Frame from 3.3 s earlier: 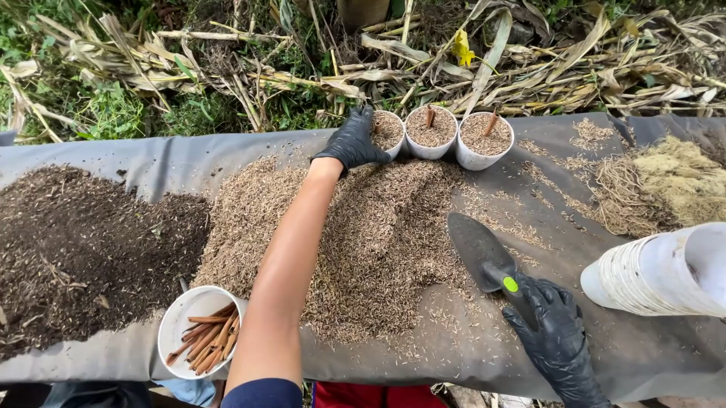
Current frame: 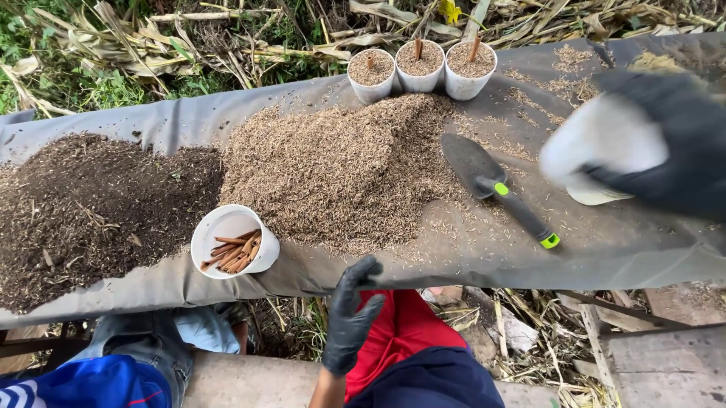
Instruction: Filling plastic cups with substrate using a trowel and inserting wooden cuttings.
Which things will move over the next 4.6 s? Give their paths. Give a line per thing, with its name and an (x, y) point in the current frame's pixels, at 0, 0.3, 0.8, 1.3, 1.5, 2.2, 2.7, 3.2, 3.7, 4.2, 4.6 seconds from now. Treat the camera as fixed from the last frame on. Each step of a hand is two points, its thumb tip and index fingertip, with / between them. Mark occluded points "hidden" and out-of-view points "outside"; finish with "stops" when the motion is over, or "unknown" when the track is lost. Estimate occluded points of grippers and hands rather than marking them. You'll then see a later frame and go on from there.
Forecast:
black trowel with green accents: (493, 185) (493, 185) (492, 187) (511, 216) (467, 254) (401, 253) (436, 212) (426, 205) (432, 201) (454, 191) (475, 183)
white plastic cup with drainage holes: (601, 142) (426, 204) (374, 188) (370, 154) (361, 159) (349, 185) (355, 198) (356, 230) (354, 248) (363, 248) (385, 238)
left hand: (385, 294)/(371, 257) (446, 251)/(398, 188) (402, 215)/(327, 172) (394, 182)/(325, 132) (385, 187)/(313, 137) (371, 222)/(289, 148) (375, 237)/(297, 167) (379, 260)/(311, 204) (378, 274)/(310, 226) (383, 272)/(320, 225) (403, 261)/(348, 217)
right hand: (551, 193)/(558, 113) (413, 233)/(411, 174) (498, 219)/(510, 184) (548, 229)/(528, 206) (517, 262)/(481, 233) (423, 267)/(423, 246) (475, 214)/(456, 194) (449, 199)/(448, 189) (448, 193)/(456, 195) (472, 188)/(479, 183) (510, 181)/(498, 159)

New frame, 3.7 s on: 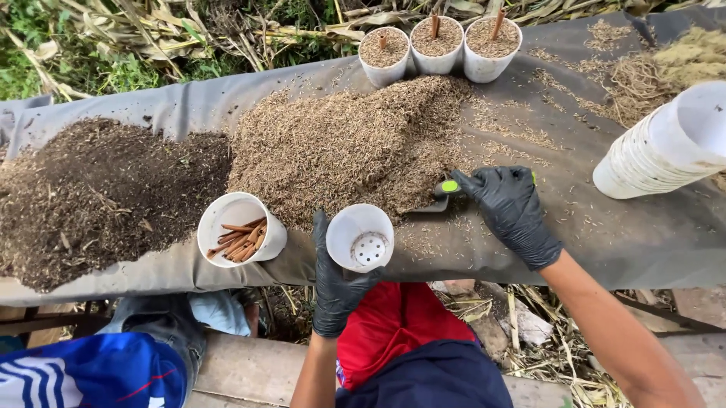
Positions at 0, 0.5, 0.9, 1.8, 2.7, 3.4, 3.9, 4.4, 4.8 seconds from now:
black trowel with green accents: (442, 190) (467, 181) (490, 171) (460, 192) (526, 196) (506, 166) (490, 188) (532, 214) (459, 188)
white plastic cup with drainage holes: (360, 238) (369, 238) (392, 229) (422, 220) (369, 214) (402, 211) (415, 209) (382, 189) (378, 195)
left hand: (384, 266)/(314, 215) (389, 263)/(325, 213) (410, 253)/(353, 207) (435, 244)/(386, 196) (394, 235)/(337, 199) (416, 234)/(370, 191) (430, 230)/(380, 182) (404, 210)/(347, 176) (401, 218)/(340, 176)
right hand: (460, 182)/(469, 184) (486, 177)/(494, 172) (529, 170)/(517, 146) (502, 181)/(463, 169) (560, 197)/(555, 176) (540, 180)/(538, 152) (560, 183)/(511, 161) (569, 224)/(558, 197) (489, 206)/(489, 188)

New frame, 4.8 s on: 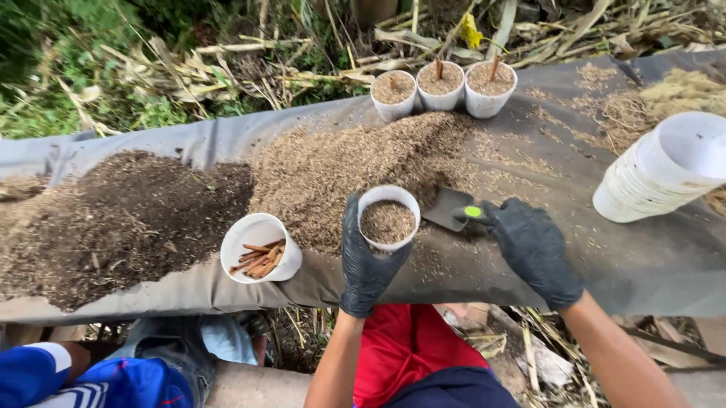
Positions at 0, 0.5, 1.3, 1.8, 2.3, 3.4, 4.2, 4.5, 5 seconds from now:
black trowel with green accents: (463, 213) (512, 204) (500, 208) (503, 194) (513, 193) (526, 215) (509, 204) (509, 209) (522, 213)
white plastic cup with drainage holes: (388, 219) (418, 224) (413, 222) (413, 218) (424, 216) (412, 210) (409, 225) (423, 225) (429, 220)
left hand: (410, 240)/(353, 201) (435, 247)/(388, 201) (427, 246)/(384, 206) (428, 242)/(384, 202) (440, 239)/(394, 197) (429, 233)/(384, 192) (423, 248)/(380, 204) (438, 247)/(396, 200) (445, 244)/(401, 202)
right hand: (492, 229)/(491, 213) (558, 217)/(538, 186) (530, 218)/(520, 198) (537, 213)/(532, 186) (540, 196)/(574, 203) (560, 237)/(555, 210) (546, 217)/(538, 196) (543, 220)/(558, 206) (550, 225)/(579, 230)

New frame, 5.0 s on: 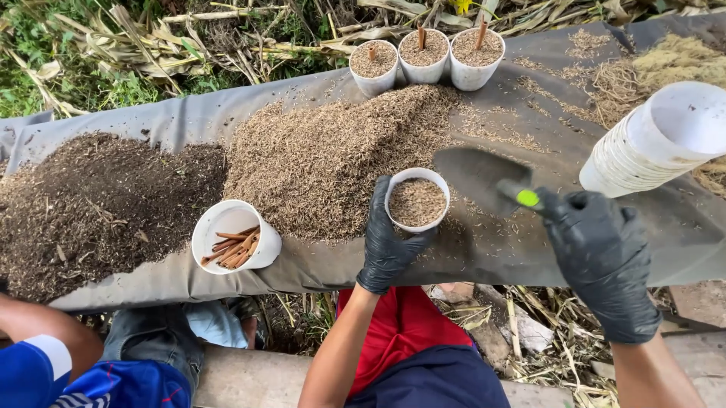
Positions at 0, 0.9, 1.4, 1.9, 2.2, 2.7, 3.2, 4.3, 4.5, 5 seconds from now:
black trowel with green accents: (513, 193) (505, 171) stops
white plastic cup with drainage holes: (416, 201) (445, 193) (442, 196) stops
left hand: (433, 225)/(387, 183) (454, 220)/(414, 168) (454, 225)/(407, 166) (451, 224)/(413, 172) (456, 240)/(445, 193) (441, 223)/(429, 191) (437, 228)/(435, 190) (360, 249)/(356, 220) (241, 244)/(237, 223) (225, 243)/(222, 231)
right hand: (542, 205)/(571, 210) (524, 196)/(526, 169) (468, 210)/(471, 182) (456, 219)/(457, 189) (444, 221)/(444, 195) (437, 225)/(438, 197) (440, 223)/(438, 193) (467, 215)/(478, 187) (466, 211)/(478, 183) (470, 206)/(477, 181)

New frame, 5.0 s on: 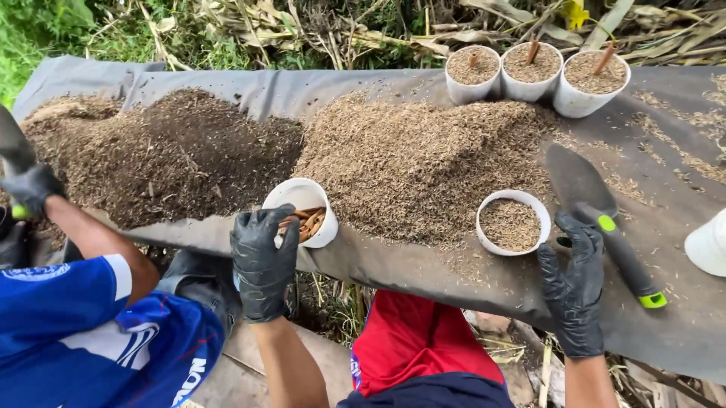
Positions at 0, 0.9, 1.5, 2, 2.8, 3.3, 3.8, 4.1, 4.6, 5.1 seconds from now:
brown wooden cutting: (293, 218) (289, 207) (434, 218) (559, 226) (544, 223) (542, 227) (531, 220) (533, 219) (526, 217) (525, 215)
left hand: (293, 221)/(293, 209) (260, 189)/(260, 187) (488, 263)/(495, 248) (513, 244)/(491, 195) (510, 248)/(497, 202) stops
right hand: (548, 243)/(562, 218) (548, 235)/(569, 215) (475, 265)/(482, 255) (548, 219)/(554, 217) (526, 216)/(532, 211) (529, 218)/(533, 214) (510, 212)/(514, 209) (507, 213)/(512, 211) stops

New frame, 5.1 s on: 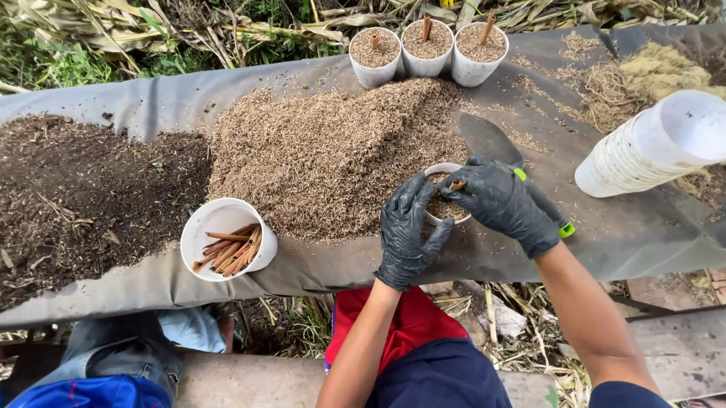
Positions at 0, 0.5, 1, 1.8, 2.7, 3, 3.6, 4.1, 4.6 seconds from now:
left hand: (453, 219)/(432, 184) (453, 219)/(433, 186) (455, 220)/(434, 186) (455, 220)/(435, 184) (457, 222)/(445, 183) (452, 231)/(444, 182) (445, 231)/(441, 188) (444, 241)/(442, 202) (448, 229)/(444, 201)
right hand: (440, 193)/(443, 189) (443, 199)/(443, 192) (438, 191)/(444, 185) (455, 197)/(458, 171) (460, 234)/(460, 206) (463, 228)/(463, 196) (460, 230)/(460, 199) (461, 235)/(455, 200) (508, 198)/(517, 161)

